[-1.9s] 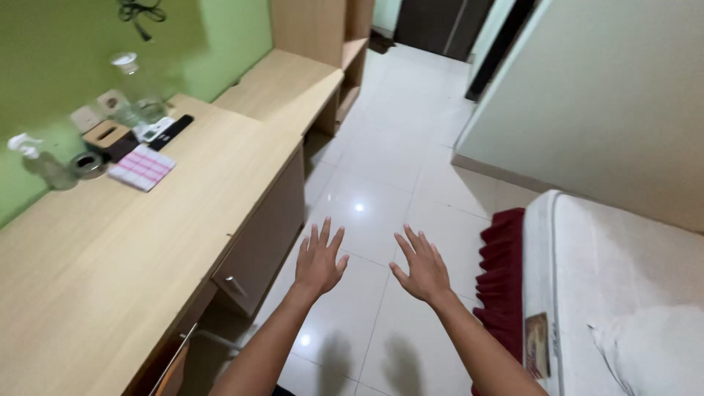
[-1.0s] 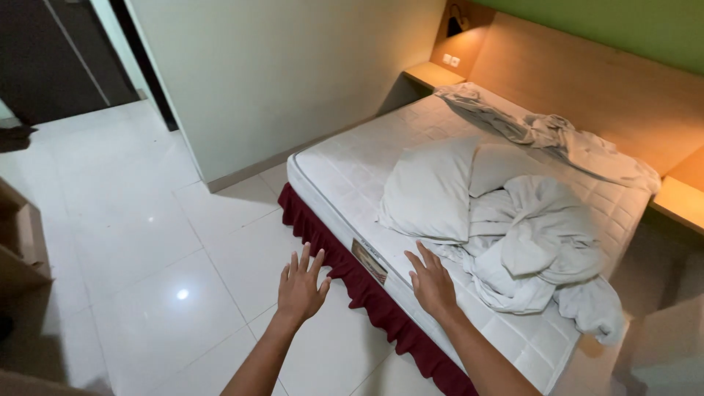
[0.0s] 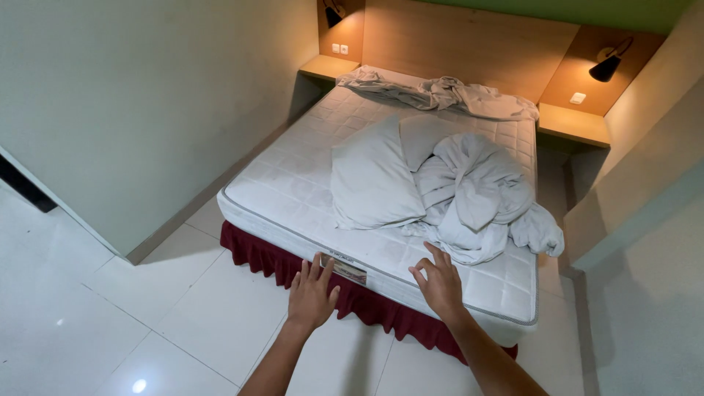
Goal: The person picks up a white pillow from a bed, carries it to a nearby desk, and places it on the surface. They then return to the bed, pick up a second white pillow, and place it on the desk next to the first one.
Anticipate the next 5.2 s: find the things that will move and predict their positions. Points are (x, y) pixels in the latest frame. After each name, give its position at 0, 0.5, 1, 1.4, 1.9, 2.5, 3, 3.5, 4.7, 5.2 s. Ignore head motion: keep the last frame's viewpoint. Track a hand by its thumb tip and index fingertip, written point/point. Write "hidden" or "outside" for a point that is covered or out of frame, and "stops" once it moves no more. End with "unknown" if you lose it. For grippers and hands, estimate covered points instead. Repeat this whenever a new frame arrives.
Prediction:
white pillow: (374, 179) (374, 179) (374, 179) (374, 179) (374, 179) (374, 179) (374, 179) (361, 193) (350, 179) (332, 180)
left hand: (337, 288)/(329, 258) (355, 269)/(347, 241) (355, 249)/(351, 222) (341, 240)/(341, 215) (326, 238)/(331, 215) (352, 228)/(354, 209) (374, 209)/(380, 193) (383, 200)/(391, 197) (340, 191)/(342, 184) (309, 178)/(309, 170)
right hand: (411, 271)/(420, 273) (427, 255)/(432, 246) (426, 239)/(432, 226) (413, 238)/(421, 224) (397, 252)/(408, 239) (400, 232)/(410, 218) (382, 216)/(406, 197) (372, 219)/(393, 201) (363, 197)/(358, 182) (336, 184)/(328, 170)

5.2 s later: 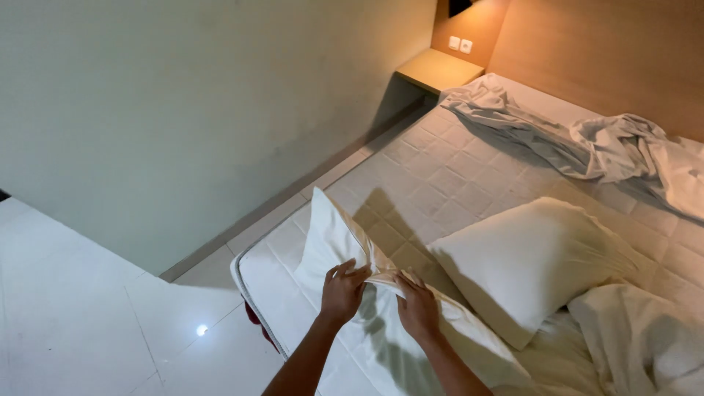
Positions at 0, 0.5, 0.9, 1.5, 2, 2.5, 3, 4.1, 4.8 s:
white pillow: (391, 308) (383, 297) (388, 313) (392, 310) (405, 308) (408, 296) (413, 289) (384, 312) outside
left hand: (366, 283)/(370, 270) (362, 303)/(363, 295) (379, 288)/(372, 269) (385, 311)/(370, 286) (388, 321)/(383, 290) (390, 319)/(395, 273) (393, 304)/(399, 275) (352, 314)/(352, 296) outside
right hand: (400, 297)/(395, 274) (400, 299)/(389, 277) (408, 320)/(395, 295) (394, 322)/(393, 285) (396, 310)/(397, 277) (403, 312)/(403, 273) (404, 305)/(398, 265) (381, 308)/(358, 281) outside

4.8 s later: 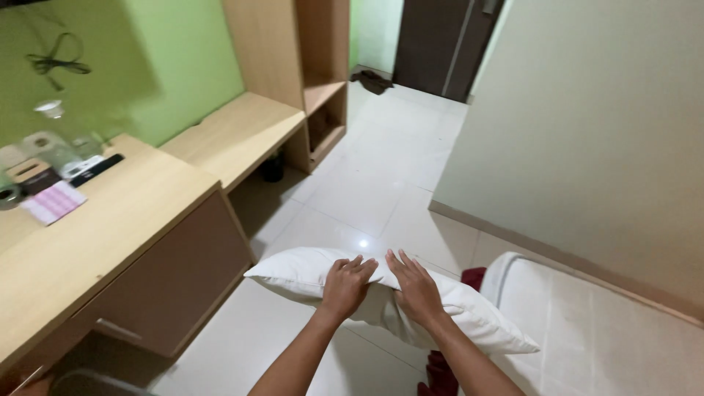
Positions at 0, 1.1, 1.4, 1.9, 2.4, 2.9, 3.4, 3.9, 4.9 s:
white pillow: (387, 297) (193, 298) (140, 303) (15, 328) outside outside outside outside outside
left hand: (365, 276)/(374, 263) (130, 308)/(127, 287) (64, 321)/(55, 297) outside outside outside outside outside outside
right hand: (399, 289)/(386, 254) (191, 280)/(157, 267) (128, 276)/(85, 270) outside outside outside outside outside outside

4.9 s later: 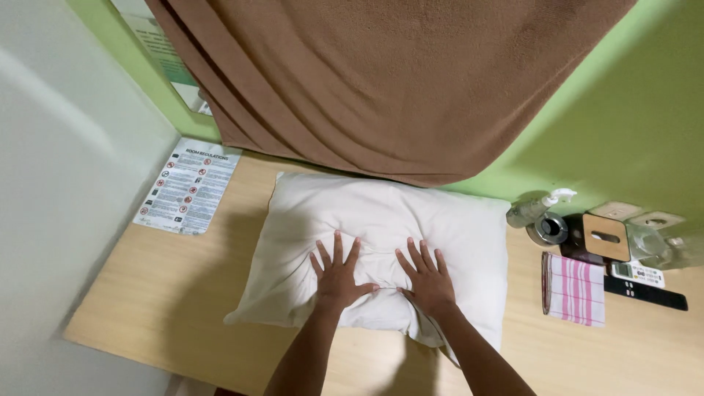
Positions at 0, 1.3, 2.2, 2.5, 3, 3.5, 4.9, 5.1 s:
left hand: (377, 292)/(356, 240) (342, 317)/(347, 272) (312, 338)/(309, 306) (305, 378)/(301, 340) outside outside unknown
right hand: (398, 292)/(398, 249) (378, 328)/(389, 297) (401, 395)/(417, 358) outside outside outside unknown

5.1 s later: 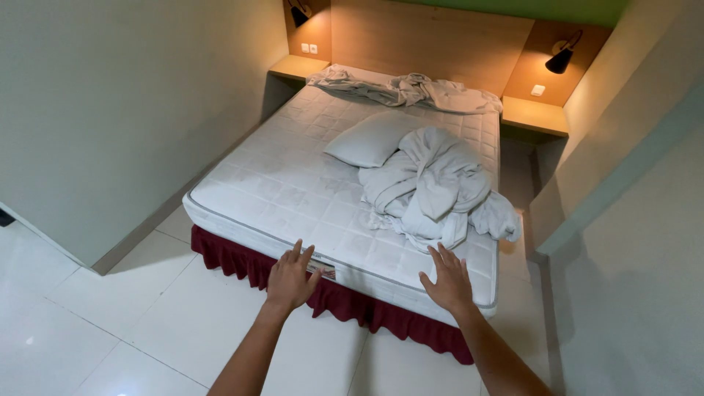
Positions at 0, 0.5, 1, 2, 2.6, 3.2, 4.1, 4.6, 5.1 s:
white pillow: (372, 139) (372, 139) (372, 139) (372, 139) (372, 139) (372, 139) (365, 131) (351, 120) (321, 146)
left hand: (322, 269)/(310, 246) (333, 243)/(318, 223) (316, 212)/(304, 195) (314, 195)/(308, 179) (338, 190)/(332, 178) (356, 194)/(350, 184) (364, 183)/(358, 167) (325, 161)/(326, 148) (265, 168)/(264, 157)
right hand: (421, 275)/(431, 246) (433, 235)/(438, 208) (413, 214)/(418, 190) (403, 210)/(412, 189) (396, 199)/(398, 181) (384, 198)/(382, 176) (365, 170)/(360, 162) (332, 146)/(325, 141) (284, 172)/(279, 147)

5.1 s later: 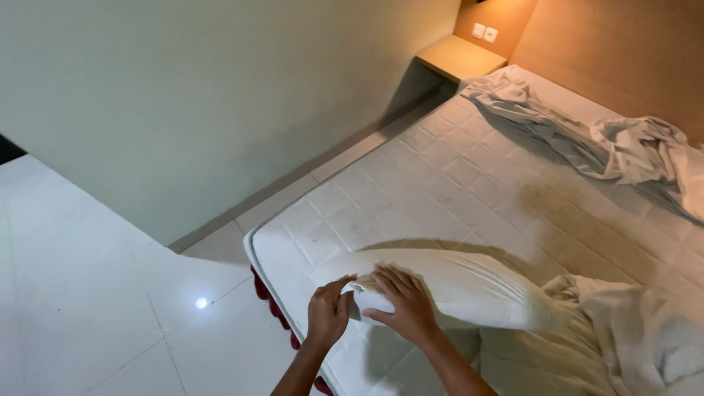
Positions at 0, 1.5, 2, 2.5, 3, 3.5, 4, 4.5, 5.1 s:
white pillow: (435, 288) (420, 302) (418, 299) (417, 297) (415, 295) (409, 302) (410, 307) (418, 305) (417, 314)
left hand: (346, 293)/(351, 275) (347, 322)/(347, 287) (354, 316)/(346, 282) (382, 311)/(357, 278) (386, 313)/(381, 280) (387, 309)/(376, 279) (383, 307)/(371, 278) (383, 311)/(380, 283) (385, 315)/(378, 291)
right hand: (366, 312)/(375, 272) (361, 319)/(367, 284) (399, 312)/(404, 278) (396, 304)/(402, 274) (398, 302)/(406, 271) (393, 305)/(403, 273) (389, 303)/(399, 270) (370, 305)/(373, 278) (439, 297)/(454, 276)

